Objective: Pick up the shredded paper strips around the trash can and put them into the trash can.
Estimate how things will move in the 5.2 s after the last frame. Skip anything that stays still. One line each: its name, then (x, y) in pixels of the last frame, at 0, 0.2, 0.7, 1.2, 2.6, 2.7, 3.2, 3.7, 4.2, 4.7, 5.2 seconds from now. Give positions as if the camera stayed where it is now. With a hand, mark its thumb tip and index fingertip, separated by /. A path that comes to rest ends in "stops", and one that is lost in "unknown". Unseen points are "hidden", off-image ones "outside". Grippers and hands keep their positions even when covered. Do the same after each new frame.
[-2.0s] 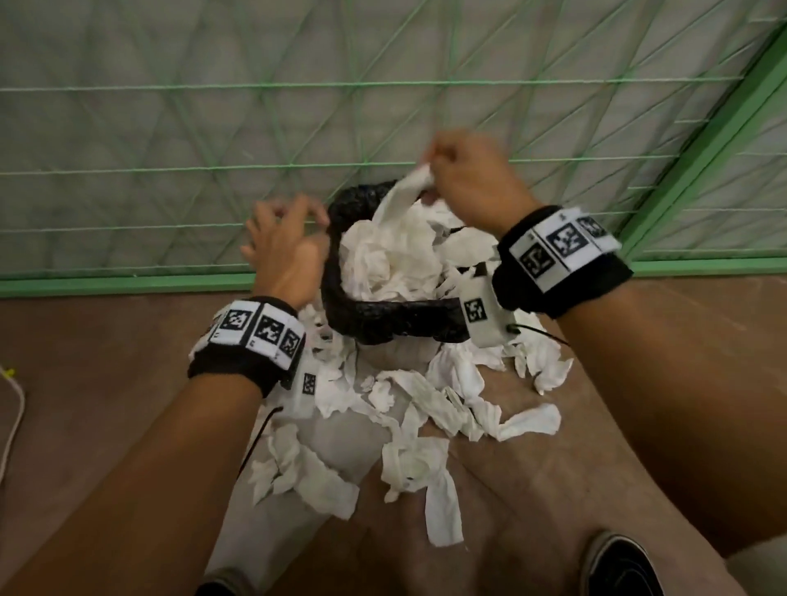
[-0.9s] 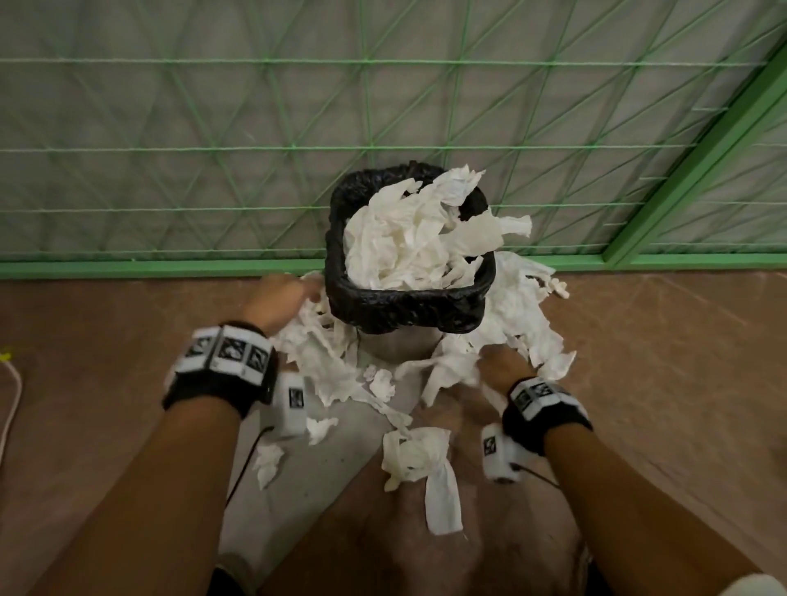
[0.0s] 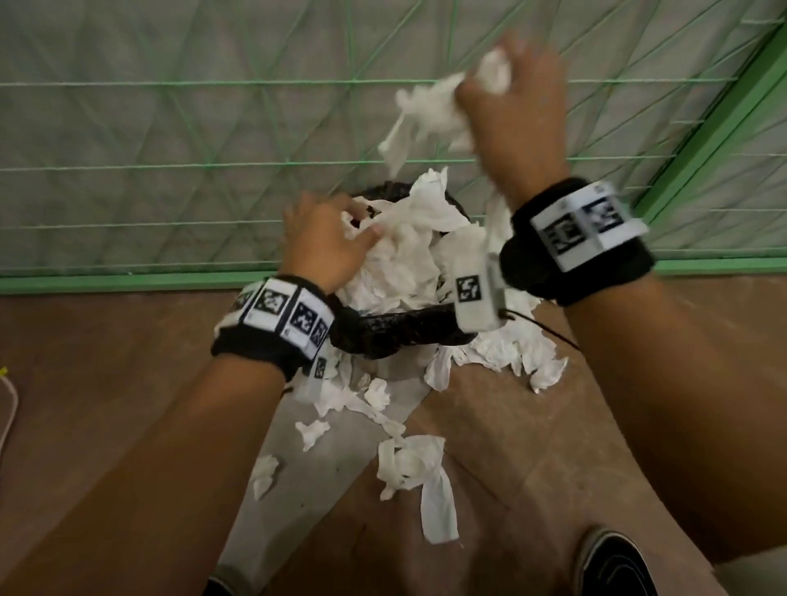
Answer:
wide crumpled paper strip: (379, 246) (364, 270) (364, 270) (364, 270) hidden hidden hidden hidden hidden hidden hidden
bunch of twisted paper strips: (437, 111) (384, 230) (384, 230) (384, 230) hidden hidden hidden hidden hidden hidden hidden
thin torn paper strip: (347, 401) (347, 401) (347, 401) (342, 385) (423, 270) (429, 265) hidden hidden hidden hidden hidden
bunch of white paper strips: (529, 354) (529, 354) (529, 354) (529, 354) (529, 354) (529, 354) (529, 354) (529, 354) (491, 364) (538, 266) (415, 128)
left hand: (386, 222)/(370, 225) (351, 286)/(325, 271) (340, 246)/(315, 243) (332, 400)/(328, 379) (395, 281)/(385, 291) (390, 272)/(383, 279) (422, 250)/(426, 229) (483, 297)/(479, 294) (436, 243)/(459, 238) (391, 253)/(391, 268) (286, 302)/(277, 285)
right hand: (456, 84)/(469, 72) (410, 203)/(430, 216) (523, 227)/(519, 227) (496, 356)/(502, 353) (500, 223)/(492, 228) (498, 208)/(490, 221) (421, 247)/(409, 247) (572, 240)/(569, 227) (487, 356)/(494, 351) (544, 229)/(541, 248) (437, 91)/(450, 127)

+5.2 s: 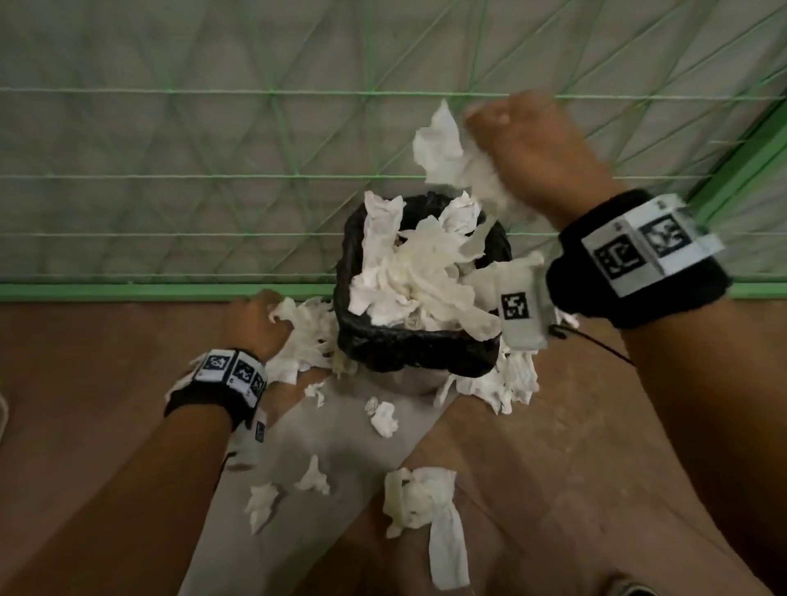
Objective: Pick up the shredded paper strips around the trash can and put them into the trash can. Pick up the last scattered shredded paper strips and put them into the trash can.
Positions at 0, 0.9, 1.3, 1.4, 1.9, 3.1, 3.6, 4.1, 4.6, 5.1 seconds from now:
bunch of white paper strips: (453, 157) (428, 224) (428, 224) (428, 224) hidden hidden hidden hidden hidden hidden
crumpled paper strips: (299, 334) (304, 341) (351, 148) (382, 136) (410, 243) (409, 261) hidden hidden hidden hidden
narrow paper strip: hidden (527, 335) (584, 288) (622, 244) (517, 122) (446, 251) hidden hidden hidden hidden
paper bunch with trailing strip: hidden (496, 403) (496, 403) (496, 403) (496, 403) (485, 385) (574, 273) (424, 180) (407, 221) (407, 221)
clump of torn paper: (263, 344) (263, 344) (263, 344) (263, 344) (263, 344) (263, 344) (263, 344) (263, 344) (263, 344) (294, 327)
looped crumpled paper strip: hidden hidden hidden hidden hidden hidden (515, 377) (515, 377) (515, 377) (496, 396)
left hand: (291, 321)/(282, 302) (283, 322)/(297, 326) (339, 118)/(333, 118) (360, 104)/(373, 87) (436, 295)/(427, 312) (392, 309)/(394, 288) (359, 252)/(386, 238) (325, 380)/(297, 330) (310, 381)/(315, 359) (278, 297)/(283, 321)
right hand: (467, 108)/(479, 148) (502, 366)/(506, 370) (586, 266)/(586, 268) (639, 189)/(616, 201) outside/(531, 72) (452, 413)/(464, 412) (591, 234)/(611, 232) (449, 68)/(450, 115) (555, 156)/(534, 174) (498, 394)/(502, 392)

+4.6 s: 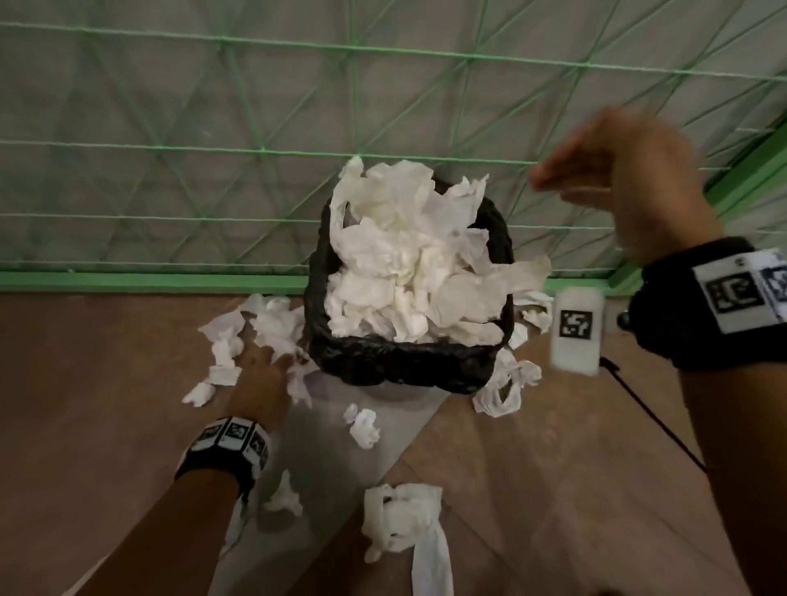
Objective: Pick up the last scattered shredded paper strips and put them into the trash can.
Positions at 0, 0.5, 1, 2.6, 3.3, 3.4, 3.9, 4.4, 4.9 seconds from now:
clump of torn paper: (234, 338) (261, 330) (386, 214) (349, 264) hidden hidden hidden hidden hidden
looped crumpled paper strip: (507, 383) (488, 406) (769, 45) (423, 277) hidden hidden hidden hidden hidden
broad crumpled paper bunch: (289, 344) (289, 344) hidden (261, 375) (280, 119) (352, 115) (413, 278) (409, 272) (403, 264)
handful of paper scraps: hidden (525, 326) (525, 326) (525, 350) (560, 101) (478, 178) hidden hidden hidden
small paper scrap: (564, 316) (564, 316) (564, 316) (564, 316) (564, 316) (564, 316) (564, 316) (543, 316) hidden
small paper wad: hidden (520, 387) (520, 387) (520, 387) (520, 387) (520, 387) (520, 387) (520, 387) (422, 427)
left hand: (282, 386)/(289, 361) (239, 297)/(246, 325) (385, 218)/(389, 215) (255, 343)/(252, 349) (215, 4)/outside (328, 12)/outside (383, 299)/(398, 289) (410, 266)/(436, 214) (305, 407)/(279, 360)
right hand: (578, 137)/(553, 159) (489, 402)/(493, 399) (730, 66)/(757, 56) (528, 317)/(531, 328) (423, 127)/(460, 143) (404, 173)/(420, 215) (574, 282)/(578, 293) (522, 328)/(532, 334) (393, 491)/(418, 431)

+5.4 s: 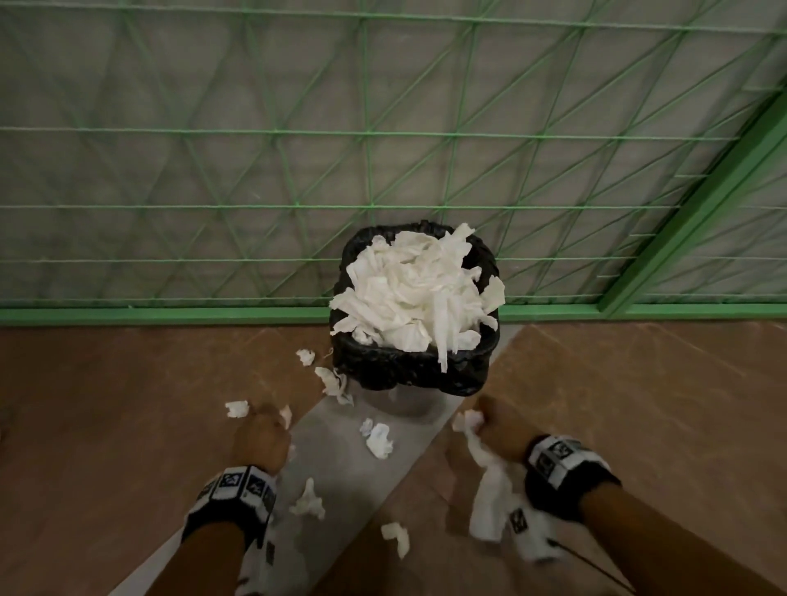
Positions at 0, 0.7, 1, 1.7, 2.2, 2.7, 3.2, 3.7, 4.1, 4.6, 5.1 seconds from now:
coiled paper strip with long tail: (489, 485) (425, 236) (446, 314) stops
ragged paper piece: (284, 419) (366, 211) (403, 293) hidden hidden hidden hidden hidden hidden hidden hidden
crumpled paper ball: (379, 440) (379, 440) (379, 440) (379, 440) (372, 438) (337, 436) (427, 204) (438, 255) hidden hidden hidden
three-pointed paper scrap: (307, 500) (307, 500) (307, 500) (307, 500) (310, 489) (303, 441) (392, 283) (389, 293) hidden hidden hidden
twisted paper scrap: (332, 383) (332, 383) (332, 383) (332, 383) (332, 383) (332, 383) hidden hidden hidden (351, 331) hidden
left hand: (282, 424)/(281, 425) (371, 182)/(391, 187) (394, 328)/(407, 318) (298, 298)/(300, 294) (334, 482)/(295, 419) (297, 443)/(296, 438) (406, 295)/(401, 277) (411, 314)/(405, 283) (262, 301)/(248, 283) (325, 402)/(294, 355) (319, 389)/(311, 363)
right hand: (474, 424)/(471, 419) (438, 228)/(441, 237) (458, 237)/(437, 240) (391, 567)/(377, 510) (391, 467)/(364, 413) (344, 443)/(340, 431) (423, 201)/(419, 193) (477, 251)/(438, 235) (294, 395)/(273, 399) (310, 350)/(331, 318) (313, 352)/(319, 348)

